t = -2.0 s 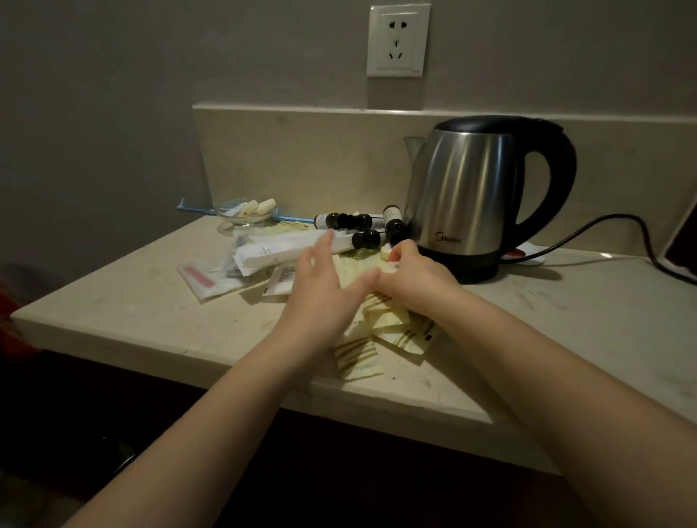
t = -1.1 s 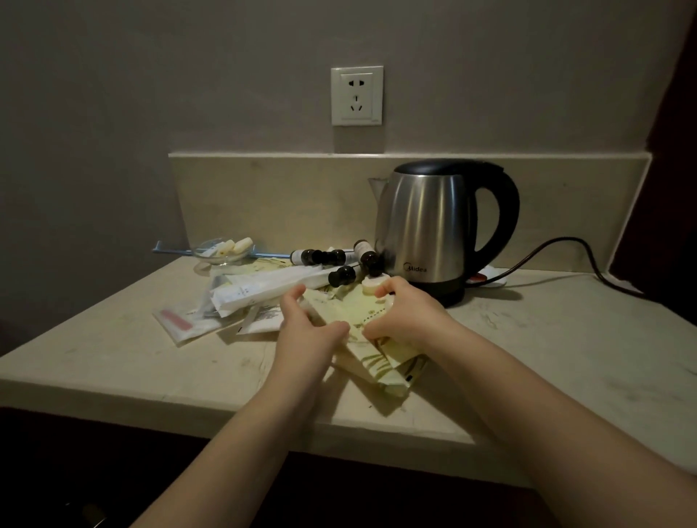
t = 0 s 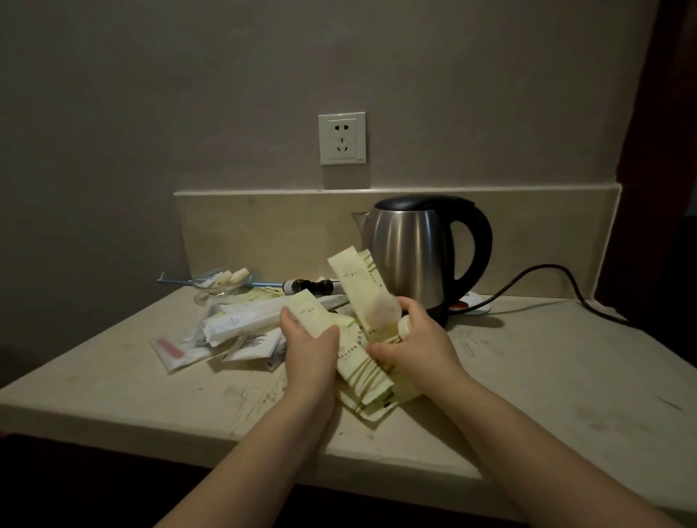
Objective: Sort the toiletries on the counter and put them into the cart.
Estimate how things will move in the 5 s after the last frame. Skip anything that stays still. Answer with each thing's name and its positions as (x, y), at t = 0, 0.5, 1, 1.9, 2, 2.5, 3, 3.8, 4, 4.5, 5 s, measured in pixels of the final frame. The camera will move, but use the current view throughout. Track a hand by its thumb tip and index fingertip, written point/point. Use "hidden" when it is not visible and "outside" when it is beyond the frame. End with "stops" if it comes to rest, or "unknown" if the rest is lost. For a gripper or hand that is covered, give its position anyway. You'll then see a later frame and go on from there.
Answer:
bunch of long yellow packets: (354, 332) (364, 298) (371, 295) (377, 275) (384, 268) (401, 222) (437, 267) hidden hidden hidden hidden
round wrapped soap: (404, 327) (405, 325) (407, 323) (411, 310) (418, 305) (438, 263) (512, 330) hidden hidden hidden hidden
round wrapped soap: (382, 311) (382, 320) (381, 328) (394, 311) hidden hidden hidden hidden hidden hidden hidden
left hand: (334, 331)/(286, 302) (388, 295)/(340, 294) (369, 297)/(334, 294) (370, 288)/(386, 291) (382, 280)/(392, 286) (407, 235)/(427, 254) (477, 293)/(446, 293) unknown
right hand: (364, 346)/(389, 295) (385, 304)/(381, 300) (384, 326)/(396, 304) (375, 294)/(395, 294) (386, 287)/(404, 288) (406, 241)/(426, 246) (479, 287)/(477, 296) unknown

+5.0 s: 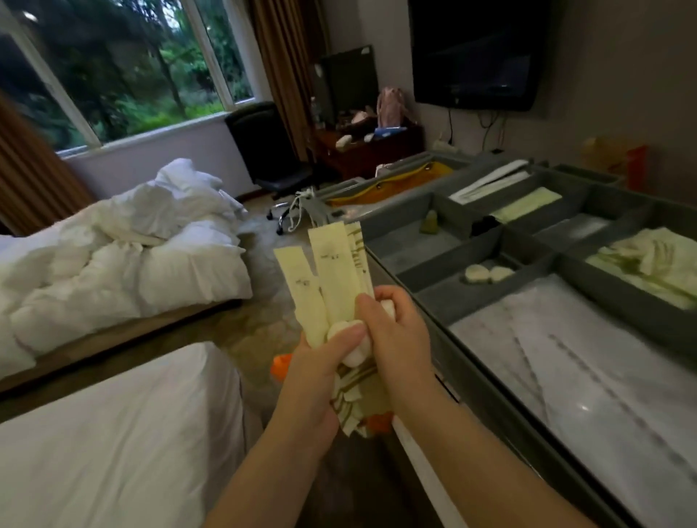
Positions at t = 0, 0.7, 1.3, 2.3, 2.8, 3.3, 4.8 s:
bunch of long yellow packets: (330, 305) (390, 211) (435, 208) (437, 192) (435, 186) (434, 186) (425, 184)
round wrapped soap: (387, 310) (430, 237) (454, 282) hidden hidden hidden hidden
round wrapped soap: (348, 341) (388, 227) (429, 219) (429, 208) (431, 197) (431, 197) (427, 193)
long yellow packet: hidden hidden hidden (457, 184) (504, 176) (492, 187) hidden
long yellow packet: hidden hidden hidden hidden (448, 194) (448, 194) (527, 197)
left hand: (367, 329)/(354, 304) (389, 216)/(406, 212) (430, 209)/(450, 215) (432, 201)/(453, 193) (433, 190)/(451, 189) (437, 192)/(447, 183) (434, 188)/(442, 176)
right hand: (359, 296)/(362, 296) (428, 221)/(442, 217) (457, 271)/(468, 272) (448, 188)/(457, 193) (515, 161)/(519, 167) (498, 168)/(509, 172) (525, 177)/(541, 178)

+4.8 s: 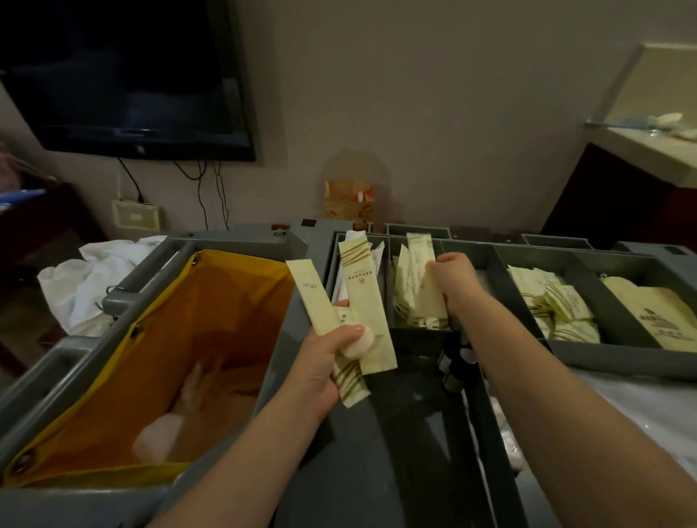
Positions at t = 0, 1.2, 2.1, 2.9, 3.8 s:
bunch of long yellow packets: (338, 324) (332, 322) (356, 327) (427, 367) (400, 431)
round wrapped soap: (356, 340) (363, 345) (390, 354) (467, 397) (506, 447)
long yellow packet: (426, 279) (405, 291) hidden hidden hidden
long yellow packet: (367, 305) (432, 280) (419, 286) stops
short yellow sachet: hidden (369, 325) (388, 327) (452, 370) (434, 417)
left hand: (368, 329)/(359, 302) (373, 331)/(368, 316) (393, 333)/(382, 310) (467, 395)/(445, 354) (427, 421)/(413, 393)
right hand: (431, 261)/(436, 256) (427, 280)/(426, 270) (402, 326)/(401, 317) (446, 409)/(465, 377) (529, 449)/(507, 431)

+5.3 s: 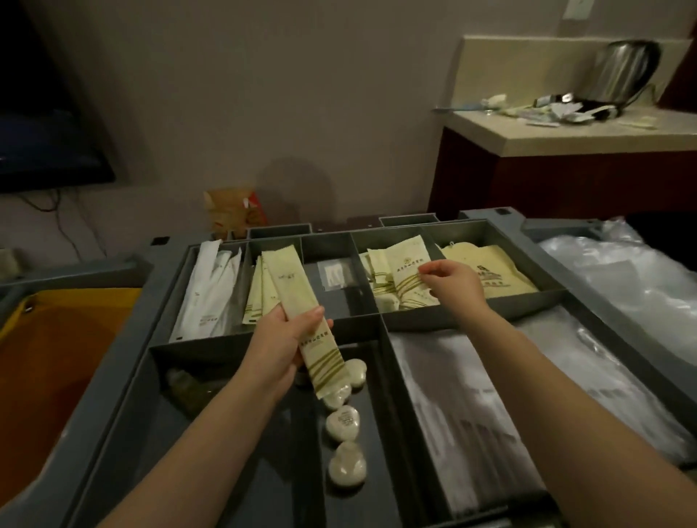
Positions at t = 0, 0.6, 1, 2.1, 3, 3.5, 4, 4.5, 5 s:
bunch of long yellow packets: (305, 318) (298, 337) (271, 345) (239, 300) hidden hidden hidden hidden hidden
left hand: (320, 310)/(314, 296) (290, 316)/(295, 309) (254, 324)/(269, 322) (234, 341)/(239, 332) outside outside outside outside outside
right hand: (421, 273)/(416, 269) (333, 291)/(336, 259) (269, 337)/(278, 307) (295, 268)/(290, 250) outside outside outside outside outside

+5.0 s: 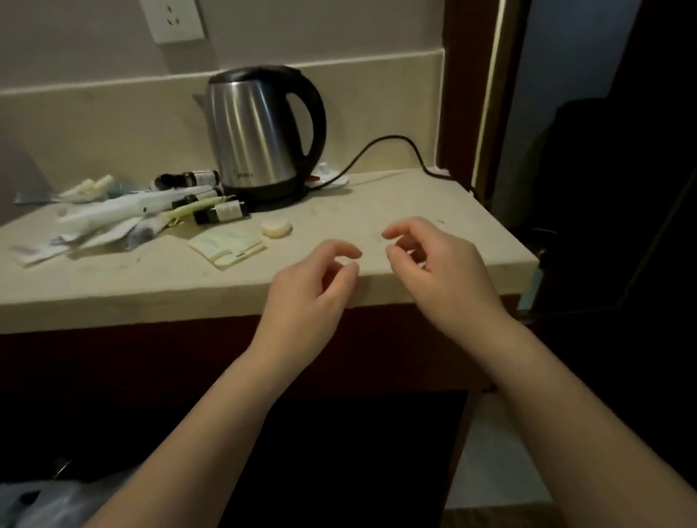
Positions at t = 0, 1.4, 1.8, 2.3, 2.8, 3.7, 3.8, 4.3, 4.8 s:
long white toothbrush packets: (125, 209) (162, 206) (175, 196) (118, 135) (127, 124) (115, 187) (57, 279) hidden hidden
small stack of yellow sachets: (196, 207) (190, 220) (193, 214) (163, 122) (173, 125) (256, 201) (231, 291) hidden hidden
small dark bottle: hidden hidden hidden (167, 150) (153, 163) (194, 297) (149, 429) hidden hidden
clear vanity kit packet: hidden hidden hidden hidden hidden (141, 231) (87, 356) hidden hidden
left hand: (354, 260)/(370, 255) (154, 227)/(142, 199) (152, 218)/(136, 207) (111, 156)/(114, 152) (126, 140)/(136, 146) (224, 291)/(159, 234) (194, 414)/(105, 359) unknown
right hand: (385, 241)/(376, 230) (165, 222)/(171, 194) (176, 211)/(182, 203) (149, 119)/(147, 126) (142, 121)/(128, 133) (222, 191)/(191, 198) (194, 291)/(164, 288) unknown

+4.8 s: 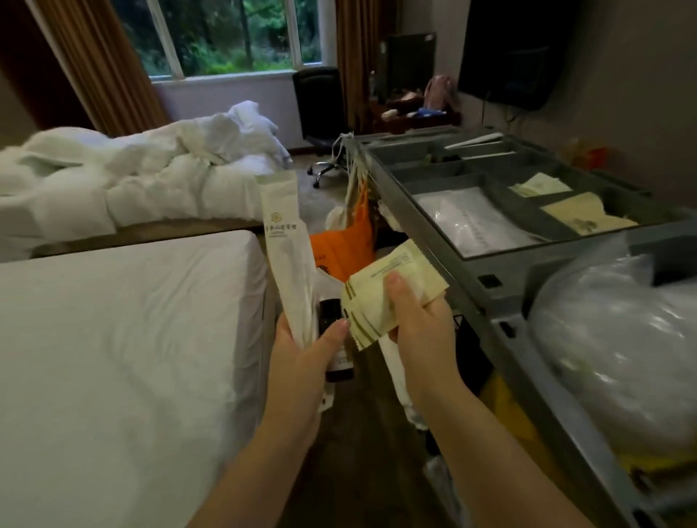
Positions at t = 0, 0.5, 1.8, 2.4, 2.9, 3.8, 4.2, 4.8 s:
long white toothbrush packets: (292, 272) (312, 164) (463, 117) (465, 112) (454, 115) (447, 111) stops
small stack of yellow sachets: (392, 292) (384, 196) (553, 182) (543, 190) stops
small dark bottle: (334, 340) (333, 212) (456, 157) (456, 148) (438, 150) (442, 178) stops
clear vanity kit packet: (327, 292) (336, 182) (465, 135) (463, 129) (449, 126) (443, 128) stops
left hand: (347, 319)/(314, 299) (339, 195)/(326, 180) (456, 140)/(463, 135) (456, 132)/(464, 127) (439, 137)/(450, 125) (441, 130)/(446, 121) (440, 130)/(442, 119) (435, 120)/(448, 124)
right hand: (388, 272)/(389, 274) (381, 176)/(375, 181) (534, 165)/(554, 172) (484, 139)/(488, 139) (440, 128)/(443, 126) (438, 162)/(451, 158) (438, 154)/(442, 150) (440, 126)/(441, 126)

